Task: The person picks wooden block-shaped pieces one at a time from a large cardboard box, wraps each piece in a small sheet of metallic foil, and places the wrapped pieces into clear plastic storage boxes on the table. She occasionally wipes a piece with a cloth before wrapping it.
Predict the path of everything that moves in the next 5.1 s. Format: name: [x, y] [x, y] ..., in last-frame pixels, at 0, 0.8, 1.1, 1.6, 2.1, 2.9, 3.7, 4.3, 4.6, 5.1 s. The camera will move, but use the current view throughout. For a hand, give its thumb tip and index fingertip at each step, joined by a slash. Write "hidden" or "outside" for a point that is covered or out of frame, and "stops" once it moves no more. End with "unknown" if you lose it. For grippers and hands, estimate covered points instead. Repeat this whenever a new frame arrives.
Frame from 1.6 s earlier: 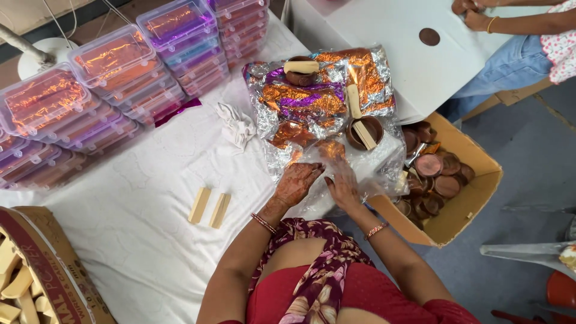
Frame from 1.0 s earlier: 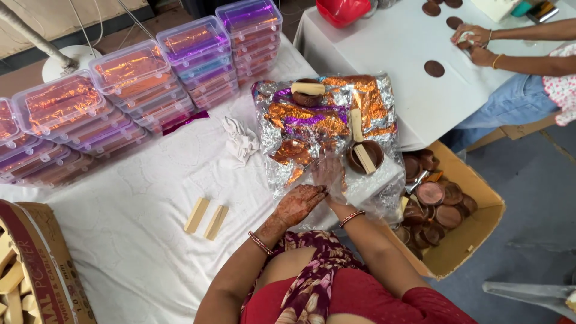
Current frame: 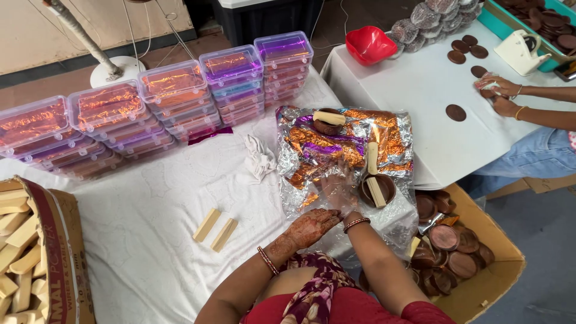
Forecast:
orange and silver foil sheet: [331, 183] [328, 210] [325, 245] [352, 291] [277, 237] [189, 251] [158, 230] [171, 225] [169, 230] [180, 235]
pair of pale wooden blocks: [215, 229] [215, 229] [215, 229] [215, 229] [215, 229] hidden [215, 246] [222, 243] [222, 253] [234, 256]
left hand: [326, 227]/[340, 217] [318, 226]/[332, 215] [310, 225]/[321, 216] [297, 256]/[310, 246] [280, 249]/[270, 243] [198, 246]/[196, 240] [192, 229]/[188, 214] [208, 224]/[200, 222] [221, 227]/[198, 221] [214, 238]/[211, 234]
right hand: [323, 179]/[333, 177] [322, 234]/[321, 220] [328, 266]/[327, 256] [342, 258]/[335, 251] [282, 205]/[278, 207] [219, 216]/[217, 208] [229, 244]/[212, 237] [235, 248]/[234, 237] [235, 257]/[228, 248] [250, 259]/[238, 242]

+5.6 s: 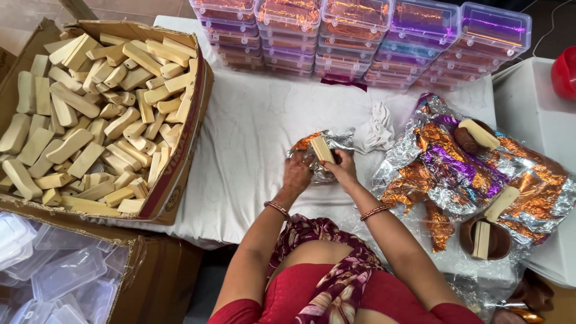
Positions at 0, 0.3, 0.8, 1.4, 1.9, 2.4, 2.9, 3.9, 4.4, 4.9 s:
pair of pale wooden blocks: [322, 150] [320, 157] [322, 156] [321, 160] [313, 166] [317, 166] [317, 167] [321, 167] [321, 167] [323, 162]
left hand: [307, 170]/[311, 158] [292, 175]/[291, 153] [309, 180]/[290, 153] [297, 160]/[296, 157] [293, 163]/[293, 150] [290, 168]/[291, 155] [290, 169]/[286, 154] [306, 172]/[314, 160] [306, 175]/[313, 161] [318, 170]/[314, 161]
right hand: [321, 160]/[328, 151] [321, 168]/[331, 156] [323, 169]/[333, 156] [321, 171]/[331, 158] [318, 178]/[322, 158] [326, 178]/[325, 158] [326, 178]/[323, 160] [321, 185]/[331, 158] [336, 181]/[335, 170] [335, 167]/[336, 164]

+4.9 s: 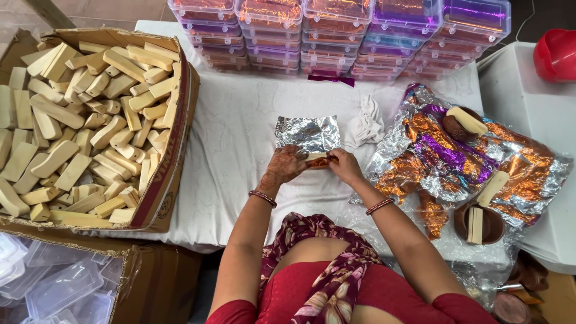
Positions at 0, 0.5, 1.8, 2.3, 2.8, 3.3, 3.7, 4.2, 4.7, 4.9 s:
left hand: [310, 165]/[306, 156] [305, 155]/[302, 154] [268, 155]/[268, 149] [298, 168]/[292, 154] [303, 167]/[305, 154] [302, 164]/[305, 154] [303, 167]/[306, 155] stops
right hand: [328, 161]/[329, 158] [331, 153]/[333, 150] [316, 163]/[313, 156] [318, 161]/[312, 156] [320, 160]/[311, 148] [321, 175]/[333, 164] [318, 172]/[320, 152] [318, 174]/[317, 159] [323, 166]/[315, 152] [323, 168]/[317, 155]

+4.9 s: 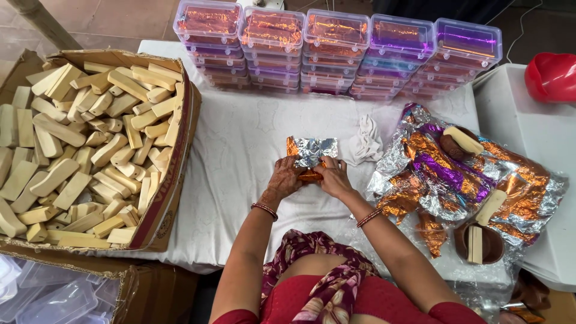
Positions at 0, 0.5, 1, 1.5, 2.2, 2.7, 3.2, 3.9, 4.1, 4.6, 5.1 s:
left hand: [304, 184]/[305, 170] [304, 186]/[304, 169] [302, 184]/[305, 169] [300, 181]/[302, 166] [301, 176]/[304, 162] [303, 166]/[304, 158] [301, 171]/[303, 158] [300, 172]/[304, 162] [299, 171]/[302, 159] [298, 163]/[300, 153] [305, 186]/[298, 167]
right hand: [321, 184]/[315, 171] [319, 184]/[314, 172] [321, 185]/[315, 170] [321, 181]/[315, 168] [321, 178]/[314, 158] [318, 175]/[313, 159] [320, 175]/[315, 160] [318, 176]/[314, 162] [317, 175]/[312, 161] [316, 169]/[311, 158] [319, 182]/[314, 169]

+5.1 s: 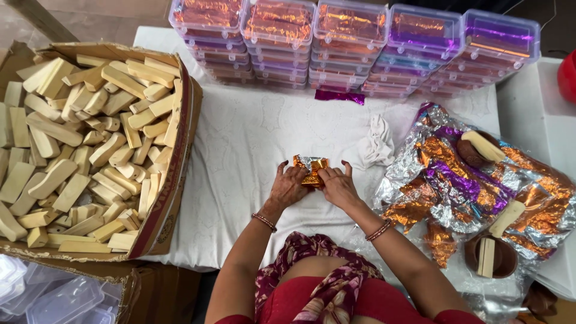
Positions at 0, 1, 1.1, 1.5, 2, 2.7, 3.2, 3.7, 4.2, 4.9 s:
orange and silver foil sheet: [311, 170] [315, 166] [312, 166] [313, 183] [315, 191] [292, 187] [292, 171] [288, 179] [291, 186] [305, 211]
clear plastic storage box: hidden hidden hidden [6, 266] [6, 266] [6, 266] [6, 266] [21, 262] [2, 291] [284, 156]
left hand: [312, 190]/[305, 170] [304, 163]/[304, 157] [307, 169]/[303, 161] [300, 188]/[300, 173] [305, 192]/[301, 189] [280, 191]/[272, 182] [55, 285]/[50, 280] outside outside [260, 167]/[255, 144]
right hand: [327, 187]/[322, 173] [320, 178]/[322, 157] [325, 171]/[321, 155] [326, 193]/[324, 179] [327, 192]/[322, 184] [307, 192]/[303, 187] [294, 180]/[299, 170] [289, 189]/[297, 177] [292, 195]/[301, 184] [319, 215]/[311, 205]

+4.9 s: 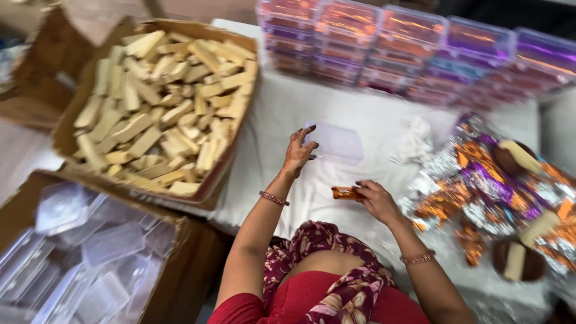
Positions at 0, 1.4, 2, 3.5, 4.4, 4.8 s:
orange and silver foil sheet: [348, 193] [371, 175] [363, 167] [364, 160] [382, 104] [386, 104]
clear plastic storage box: [333, 142] [369, 169] [369, 169] [364, 167] [382, 111] [385, 111]
crumpled white cloth: [414, 142] [414, 142] [414, 142] [414, 142] [414, 142] [402, 151]
left hand: [316, 142]/[314, 123] [360, 146]/[359, 141] [364, 148]/[365, 142] [347, 206]/[334, 173] [348, 207]/[338, 187] [343, 222]/[340, 203]
right hand: [362, 198]/[356, 187] [386, 186]/[378, 176] [377, 166]/[366, 160] [374, 186]/[372, 188] [377, 134]/[382, 119] [404, 157]/[403, 153]

